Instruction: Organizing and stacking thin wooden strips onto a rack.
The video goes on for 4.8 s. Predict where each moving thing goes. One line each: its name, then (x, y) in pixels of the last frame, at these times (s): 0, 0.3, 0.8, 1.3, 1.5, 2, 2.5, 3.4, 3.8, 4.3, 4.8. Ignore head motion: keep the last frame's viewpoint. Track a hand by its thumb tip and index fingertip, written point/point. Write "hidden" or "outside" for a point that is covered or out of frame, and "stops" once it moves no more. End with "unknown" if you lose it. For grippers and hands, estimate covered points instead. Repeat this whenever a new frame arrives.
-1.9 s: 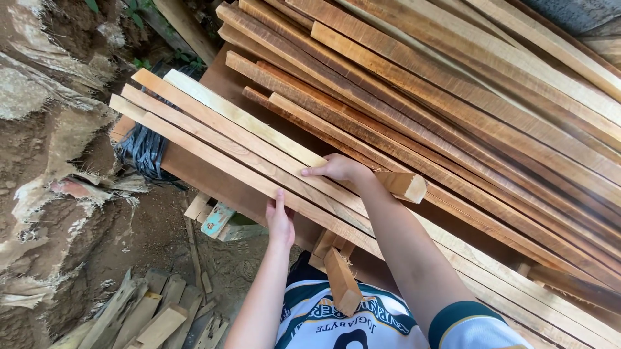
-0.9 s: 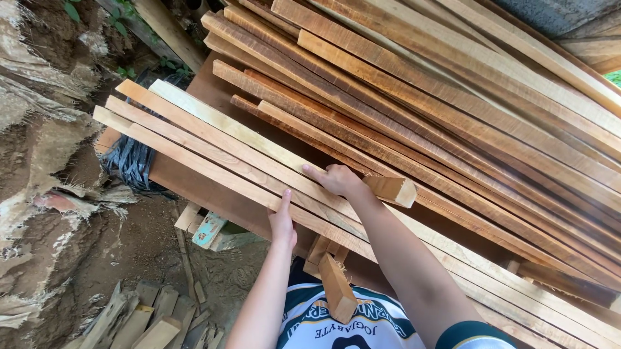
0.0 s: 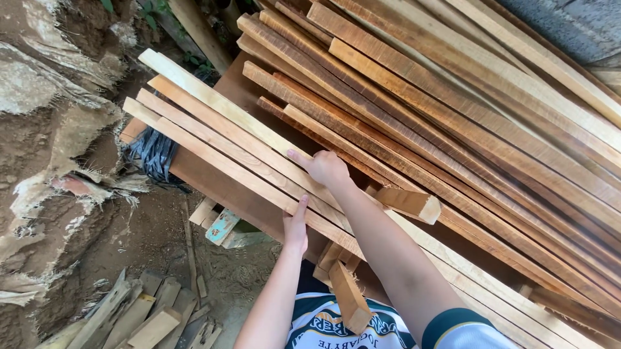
pale yellow wooden strip: (383, 210) (388, 212) (388, 212) (387, 212) (389, 212) (398, 218) (398, 218) (388, 218) (385, 216) (437, 247) (452, 258)
left hand: (306, 196)/(291, 198) (293, 191)/(287, 200) (282, 189)/(284, 188) (283, 188)/(281, 188) (282, 189)/(280, 190) (326, 214)/(314, 211) (428, 288)/(437, 256) (509, 298)/(484, 274) (498, 292)/(477, 266) outside/(605, 339) outside
right hand: (289, 152)/(312, 166) (296, 159)/(315, 168) (298, 163)/(307, 169) (299, 163)/(309, 169) (299, 164)/(309, 167) (337, 240)/(349, 208) (439, 285)/(471, 255) (549, 342)/(555, 314) (589, 347)/(599, 342) outside outside

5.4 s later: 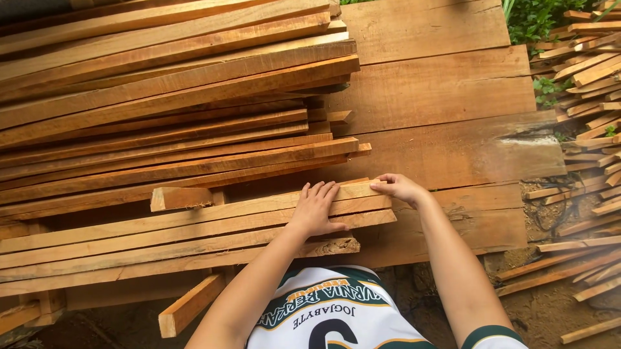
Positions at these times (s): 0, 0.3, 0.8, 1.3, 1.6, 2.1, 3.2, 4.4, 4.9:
tan wooden strip with a rough, knotted end: (73, 280) (73, 280) (73, 280) (73, 280) (73, 280) (73, 280) (73, 280) (78, 293) (82, 296)
left hand: (346, 228)/(338, 186) (346, 234)/(337, 185) (344, 212)/(331, 185) (333, 187)/(327, 190) (326, 190)/(319, 195) (325, 191)/(319, 194) (332, 217)/(321, 188) (313, 216)/(300, 191) (313, 217)/(300, 192)
right hand: (371, 187)/(374, 183) (372, 179)/(369, 175) (369, 177)/(366, 180) (369, 179)/(366, 181) (358, 174)/(361, 184) (363, 175)/(372, 196) (367, 181)/(364, 180) (342, 238)/(350, 238) (342, 241)/(351, 235)

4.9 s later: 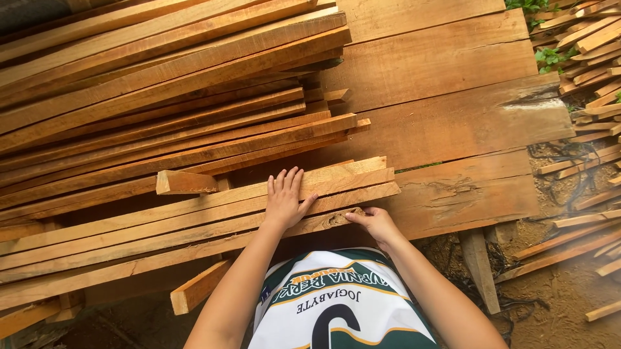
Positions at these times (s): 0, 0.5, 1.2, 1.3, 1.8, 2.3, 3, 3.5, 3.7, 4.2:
tan wooden strip with a rough, knotted end: (95, 278) (130, 265) (127, 266) stops
left hand: (316, 195)/(301, 172) (322, 204)/(301, 172) (310, 235)/(318, 194) (309, 235)/(316, 192) (288, 222)/(289, 192) (153, 273)/(141, 234) (157, 262)/(140, 226) (125, 271)/(104, 235) (117, 272)/(94, 241) (60, 281)/(67, 291)
right hand: (346, 217)/(355, 213) (390, 199)/(392, 197) (391, 181)/(397, 179) (386, 179)/(400, 164) (296, 232)/(301, 186) (287, 231)/(298, 189) (219, 235)/(240, 200) (125, 280)/(99, 229) (132, 267)/(98, 237) (70, 257)/(112, 221)

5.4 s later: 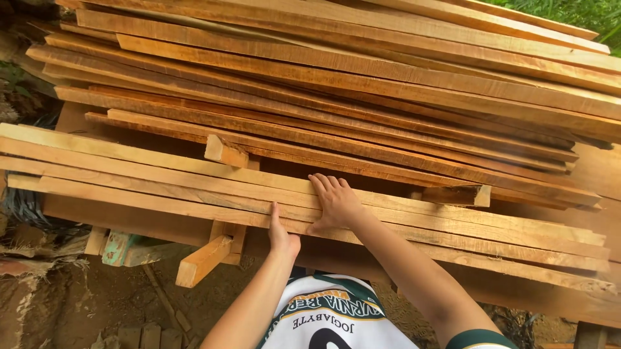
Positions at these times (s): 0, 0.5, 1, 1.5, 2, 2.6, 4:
left hand: (273, 197)/(276, 205) (272, 245)/(275, 240) (150, 186)/(170, 206) (163, 194)/(178, 198) (179, 201)/(191, 205) (169, 198)/(181, 206) (80, 222)/(74, 201)
right hand: (311, 236)/(312, 178) (291, 211)/(293, 179) (163, 180)/(191, 152) (141, 156)/(187, 163) (148, 162)/(187, 168) (160, 194)/(165, 157) (97, 198)/(133, 161)

